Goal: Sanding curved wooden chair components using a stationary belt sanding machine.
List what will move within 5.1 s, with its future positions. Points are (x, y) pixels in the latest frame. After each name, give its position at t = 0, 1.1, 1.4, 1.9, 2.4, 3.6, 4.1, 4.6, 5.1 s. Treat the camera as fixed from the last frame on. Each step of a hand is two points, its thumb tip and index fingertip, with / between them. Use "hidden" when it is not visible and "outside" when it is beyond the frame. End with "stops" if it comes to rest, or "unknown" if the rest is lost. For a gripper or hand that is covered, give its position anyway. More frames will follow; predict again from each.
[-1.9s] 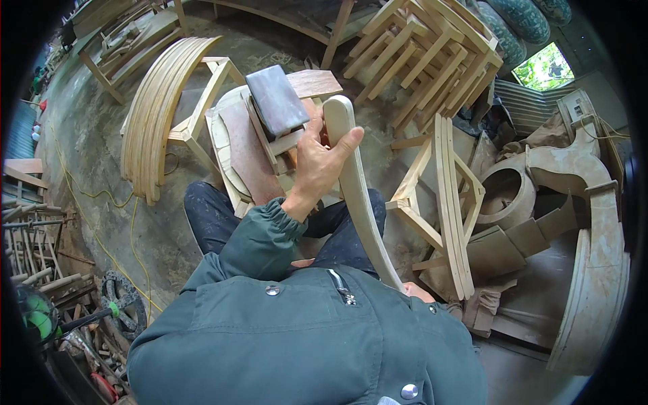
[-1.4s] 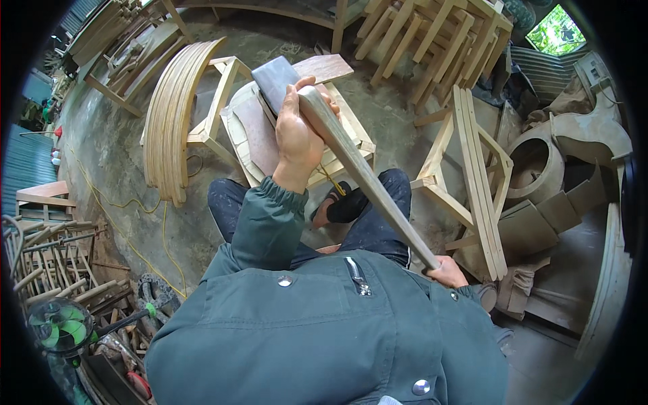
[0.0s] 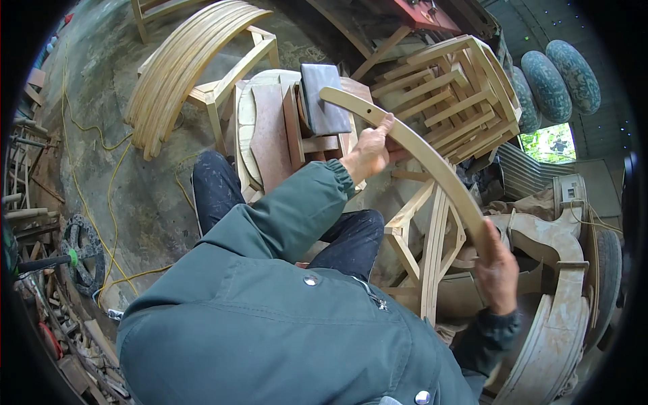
curved wooden chair slat: (430, 159) (425, 145) (386, 165) (463, 144) (466, 159) (440, 189) (395, 185) (426, 239) (351, 189)
left hand: (386, 112)/(396, 123) (387, 87)/(393, 95) (362, 108)/(367, 117) (382, 102)/(396, 108) (374, 100)/(391, 105) (369, 108)/(394, 118) (384, 145)/(387, 157) (413, 201)/(418, 214) (365, 179)/(367, 188)
right hand: (483, 262)/(488, 218) (449, 251)/(461, 222) (412, 258)/(424, 231) (550, 228)/(545, 196) (562, 203)/(554, 174) (505, 279)/(510, 245) (420, 247)/(428, 221) (460, 311)/(466, 286) (384, 326)/(387, 316)

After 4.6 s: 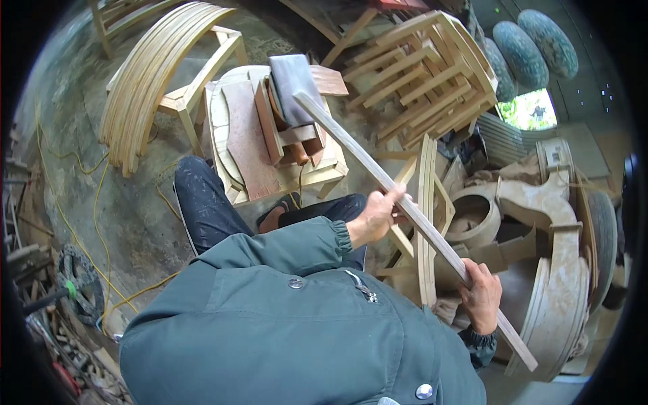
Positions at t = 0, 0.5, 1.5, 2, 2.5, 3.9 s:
curved wooden chair slat: (418, 219) (337, 177) (363, 191) (356, 185) (333, 149) (333, 140)
left hand: (400, 183)/(407, 195) (350, 165)/(353, 175) (324, 111)/(336, 117) (338, 106)/(308, 75) (305, 70)/(279, 49) (307, 65)/(283, 47)
right hand: (461, 287)/(464, 262) (387, 310)/(388, 299) (381, 307)/(388, 292) (375, 290)/(387, 275) (363, 256)/(375, 236) (363, 258)/(377, 232)

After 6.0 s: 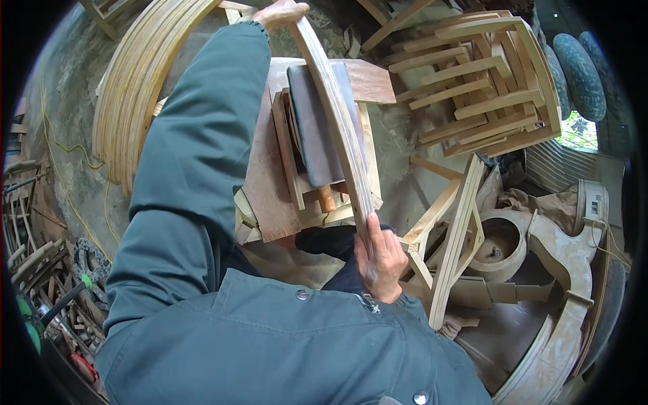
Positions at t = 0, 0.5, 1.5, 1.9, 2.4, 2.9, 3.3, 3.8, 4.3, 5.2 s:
curved wooden chair slat: (334, 101) (322, 64) (345, 155) (341, 147) (335, 61) (337, 38) (337, 17) outside outside (490, 276)
left hand: (298, 11)/(293, 11) (307, 13)/outside (359, 123)/(356, 73) (353, 113)/(346, 64) outside outside outside outside unknown
right hand: (360, 240)/(371, 214) (345, 176)/(354, 146) (328, 266)/(347, 255) (331, 260)/(350, 252) (337, 183)/(356, 158) (325, 109)/(345, 72) (319, 71)/(339, 45) (323, 84)/(335, 71) (321, 51)/(338, 40) (344, 107)/(358, 88)

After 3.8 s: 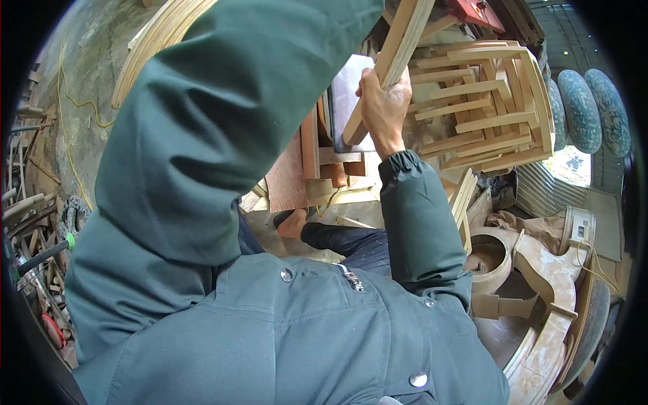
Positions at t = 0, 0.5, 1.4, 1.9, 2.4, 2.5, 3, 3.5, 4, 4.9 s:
curved wooden chair slat: (413, 15) (447, 4) (487, 248) (560, 156) (459, 64) (477, 74) (562, 145) (507, 266) (418, 301) (392, 297)
right hand: (366, 71)/(375, 64) (372, 44)/(385, 40) (375, 96)/(388, 83) (383, 140)/(394, 120) (380, 139)/(388, 131) (381, 140)/(389, 134) (375, 118)/(393, 92) (471, 371)/(473, 368) outside outside

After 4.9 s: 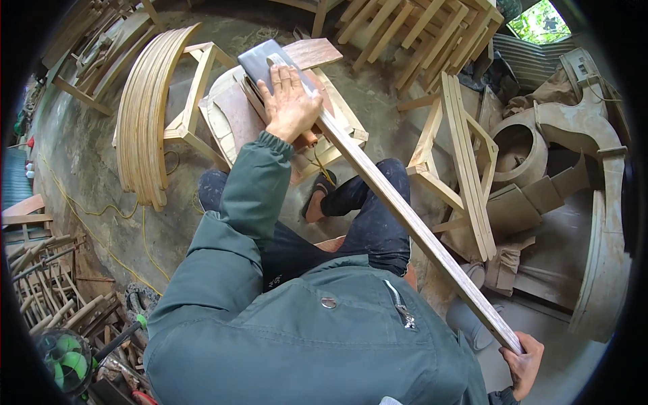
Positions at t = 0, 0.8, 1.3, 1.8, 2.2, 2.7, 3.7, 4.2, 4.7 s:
curved wooden chair slat: (395, 202) (371, 165) (396, 199) (394, 198) (365, 163) (331, 131) (297, 92) (273, 60) (268, 41)
left hand: (316, 93)/(289, 68) (285, 49)/(262, 30) (301, 71)/(274, 53) (312, 89)/(284, 65) unknown
right hand: (504, 354)/(516, 339) (483, 319)/(495, 299) (511, 352)/(522, 333) (508, 359)/(520, 339) (479, 319)/(489, 299) (443, 280)/(449, 261) (375, 195)/(380, 168) (331, 144)/(337, 119) (308, 103)/(313, 79)

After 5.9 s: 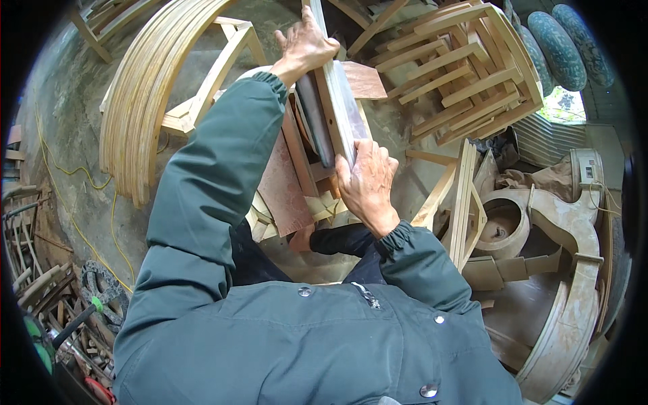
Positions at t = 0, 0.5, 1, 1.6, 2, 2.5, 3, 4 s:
curved wooden chair slat: (322, 46) (310, 23) (306, 2) (304, 29) (314, 49) (365, 162) (360, 191) (384, 235)
left hand: (328, 40)/(298, 6) outside outside (314, 7)/outside (326, 26)/outside (369, 137)/(348, 91) (388, 213)/(358, 169) (388, 221)/(388, 183)
right hand: (340, 158)/(354, 141) (320, 90)/(337, 80) (320, 54)/(340, 52) (323, 107)/(343, 100) (349, 164)/(366, 156) (403, 285)/(417, 276) (421, 317)/(431, 295) (415, 351)/(423, 324)

